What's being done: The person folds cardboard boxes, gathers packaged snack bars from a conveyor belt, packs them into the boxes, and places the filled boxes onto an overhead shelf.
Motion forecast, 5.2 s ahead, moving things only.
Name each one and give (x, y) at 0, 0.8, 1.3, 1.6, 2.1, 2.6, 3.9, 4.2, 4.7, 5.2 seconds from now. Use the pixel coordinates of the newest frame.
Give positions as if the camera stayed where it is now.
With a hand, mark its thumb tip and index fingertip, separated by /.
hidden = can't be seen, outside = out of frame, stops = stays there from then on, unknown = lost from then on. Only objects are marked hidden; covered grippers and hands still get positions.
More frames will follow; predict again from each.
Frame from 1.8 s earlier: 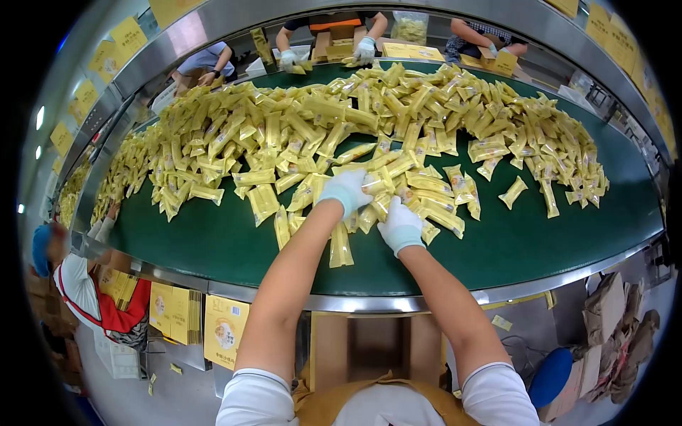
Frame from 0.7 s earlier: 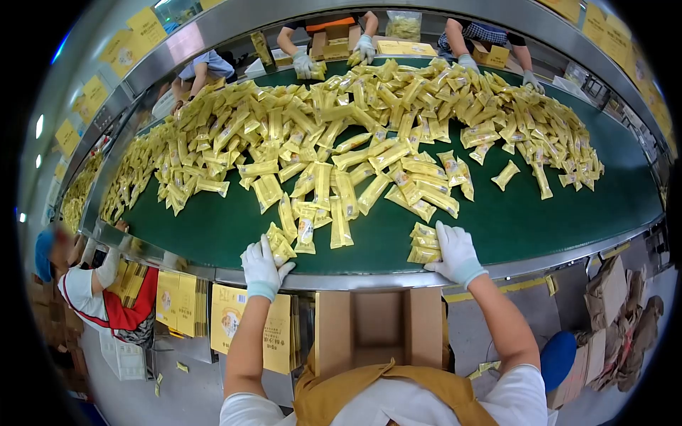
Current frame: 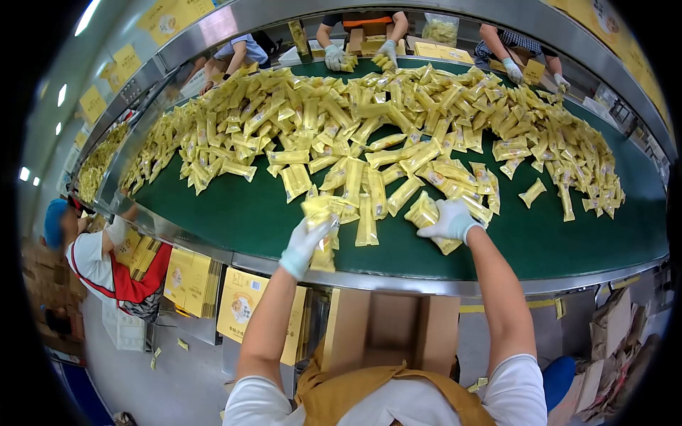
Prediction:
bunch of yellow snack bars: (430, 220) (443, 245) (462, 280) (387, 346) (376, 359) (378, 354) (391, 350) stops
bunch of yellow snack bars: (323, 224) (336, 236) (323, 241) (340, 286) (409, 325) (398, 312) stops
bunch of yellow snack bars: hidden hidden hidden hidden hidden hidden (451, 252) (451, 220) (449, 191) (427, 209)
bunch of yellow snack bars: hidden hidden hidden hidden hidden hidden (343, 235) (340, 238) (385, 232) (371, 210)
left hand: (328, 225)/(328, 216) (348, 259)/(322, 217) (339, 254)/(307, 214) (303, 275)/(351, 250) (407, 338)/(416, 299) (399, 336)/(411, 300) (342, 256)/(341, 230) (335, 257)/(326, 235) (384, 250)/(371, 234) (358, 221)/(358, 208)
right hand: (422, 237)/(439, 212) (440, 273)/(457, 226) (478, 279)/(448, 265) (403, 365)/(385, 324) (391, 377)/(374, 347) (384, 364)/(386, 349) (456, 273)/(463, 250) (455, 236)/(461, 217) (446, 208)/(462, 201) (425, 224)/(439, 207)

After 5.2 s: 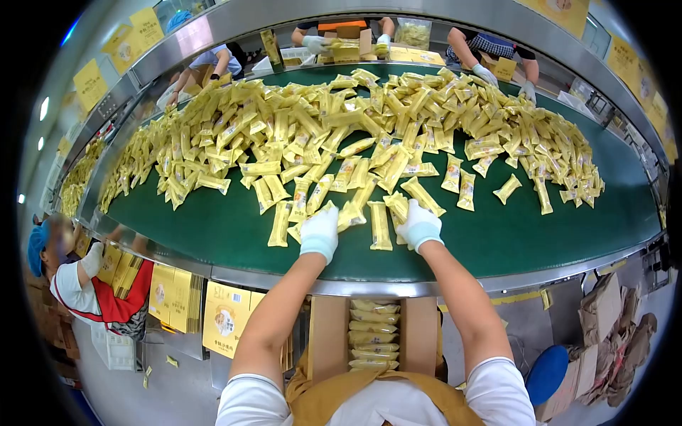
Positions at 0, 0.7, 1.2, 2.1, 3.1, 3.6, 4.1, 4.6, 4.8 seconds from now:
bunch of yellow snack bars: (400, 213) (411, 233) (419, 198) (431, 240) (362, 362) (363, 364) (374, 354) stops
bunch of yellow snack bars: (343, 217) (331, 247) (327, 233) (332, 247) (381, 325) (379, 317) stops
bunch of yellow snack bars: hidden hidden hidden hidden hidden hidden hidden (432, 251) (446, 244)
bunch of yellow snack bars: hidden hidden hidden hidden hidden hidden hidden (304, 250) (322, 239)
left hand: (331, 229)/(331, 216) (337, 266)/(328, 231) (334, 262)/(314, 221) (337, 272)/(314, 216) (385, 360)/(378, 290) (372, 333)/(393, 303) (319, 205)/(299, 185) (350, 256)/(347, 226) (313, 255)/(307, 232)
right hand: (399, 227)/(412, 210) (420, 245)/(421, 222) (402, 206)/(428, 195) (429, 265)/(443, 219) (367, 376)/(351, 342) (372, 369)/(365, 351) (350, 228)/(355, 202) (415, 262)/(407, 232) (447, 261)/(457, 236)

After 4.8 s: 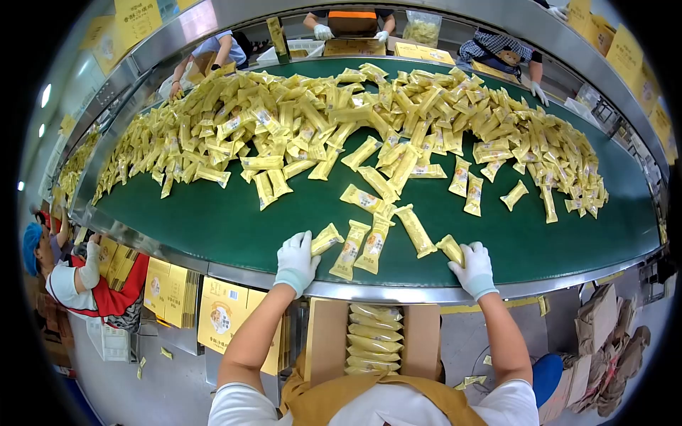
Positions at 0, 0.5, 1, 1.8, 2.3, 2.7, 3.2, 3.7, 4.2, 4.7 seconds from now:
yellow cardboard box: (374, 341) (374, 341) (374, 341) (374, 341) (374, 341) (374, 341) (374, 345) (388, 313) outside hidden
bunch of yellow snack bars: (452, 250) (408, 211) (389, 242) (417, 251) (363, 373) (371, 385) (374, 388) (371, 359) hidden hidden
bunch of yellow snack bars: (324, 240) (353, 235) (330, 228) (339, 250) (381, 324) (381, 341) (381, 349) (412, 309) hidden hidden
left hand: (315, 256)/(308, 231) (349, 255)/(336, 245) (320, 242)/(311, 229) (332, 268)/(325, 236) (368, 345)/(375, 299) (379, 364)/(395, 338) (378, 368)/(378, 332) (370, 364)/(372, 344) outside (334, 5)/outside
right hand: (451, 267)/(462, 242) (413, 229)/(424, 216) (406, 241)/(402, 237) (418, 273)/(427, 227) (369, 385)/(356, 352) (385, 395)/(380, 373) (391, 314)/(404, 304) (452, 317)/(454, 315) (632, 61)/(588, 1) (447, 26)/outside

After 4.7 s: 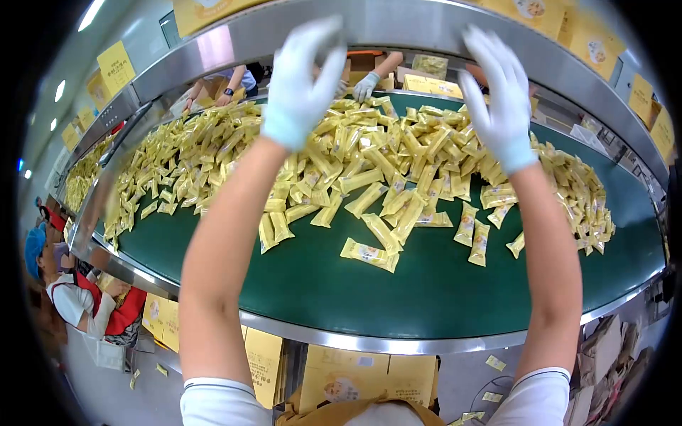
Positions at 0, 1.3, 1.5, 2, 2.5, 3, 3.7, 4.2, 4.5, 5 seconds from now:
yellow cardboard box: (369, 381) (369, 381) (369, 381) (368, 386) (391, 420) (415, 412) (374, 413) (386, 398) (402, 397) (392, 395)
heap of yellow snack bars: (394, 192) (392, 246) (394, 257) (392, 267) stops
left hand: (336, 51)/(335, 25) (365, 236)/(365, 211) (339, 252)/(331, 223) (333, 357)/(302, 347) outside outside (371, 412)/(377, 395) outside/(394, 395) (343, 411)/(364, 373) (353, 380)/(366, 376)
right hand: (463, 77)/(468, 40) (417, 236)/(419, 218) (441, 265)/(449, 244) (419, 362)/(432, 358) (493, 395)/(496, 370) (463, 394)/(474, 381) outside/(426, 396) (462, 378)/(451, 363) (456, 383)/(460, 362) (411, 415)/(448, 381)

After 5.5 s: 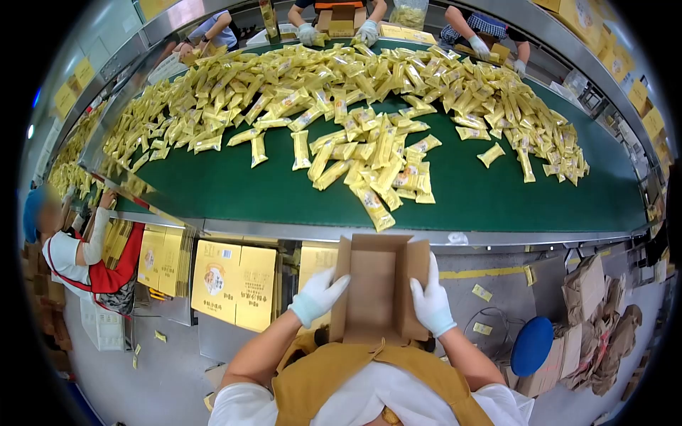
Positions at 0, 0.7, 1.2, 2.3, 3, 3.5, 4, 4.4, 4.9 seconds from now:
heap of yellow snack bars: (373, 162) (370, 145) (362, 150) (361, 138) stops
bunch of yellow snack bars: hidden hidden (424, 194) (435, 179) (394, 178) (371, 180) (408, 204) (426, 197) (361, 316)
bunch of yellow snack bars: hidden hidden hidden (386, 211) (353, 210) (342, 165) (361, 190) (320, 187) (397, 270)
left hand: (346, 278)/(342, 272) (384, 185)/(379, 161) (329, 199)/(330, 175) (372, 211)/(376, 201) (354, 227)/(343, 183) (356, 171)/(334, 155) (364, 209)/(355, 160) (337, 189)/(312, 166) (398, 296)/(404, 232)
right hand: (414, 282)/(435, 252) (391, 186)/(394, 154) (423, 210)/(420, 190) (439, 195)/(447, 186) (398, 198)/(404, 167) (380, 199)/(376, 166) (409, 225)/(411, 182) (418, 224)/(436, 174) (366, 328)/(357, 301)

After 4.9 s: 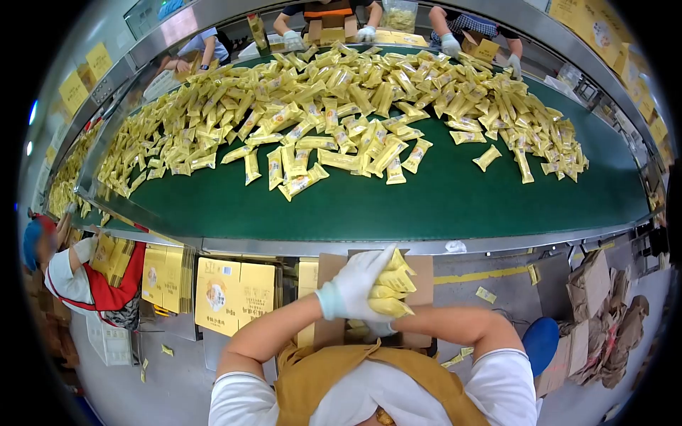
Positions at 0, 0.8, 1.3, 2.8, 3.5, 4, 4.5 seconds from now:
heap of yellow snack bars: (352, 152) (352, 152) (341, 141) (346, 134) stops
bunch of yellow snack bars: (360, 328) (370, 316) stops
bunch of yellow snack bars: (392, 284) (370, 280) stops
bunch of yellow snack bars: hidden hidden hidden (405, 161) (410, 193) (423, 146) (416, 178)
bunch of yellow snack bars: hidden hidden hidden (319, 182) (351, 207) (345, 223) (327, 181)
left hand: (392, 312)/(396, 249) (370, 298)/(381, 283) (329, 166)/(315, 148) (322, 202)/(307, 187) (352, 228)/(358, 198) (336, 247)/(346, 202) (343, 185)/(314, 178)
right hand: (366, 340)/(357, 314) (380, 319)/(381, 316) (357, 165)/(371, 138) (401, 174)/(416, 167) (411, 217)/(419, 183) (409, 138)/(424, 146) (407, 189)/(425, 168)

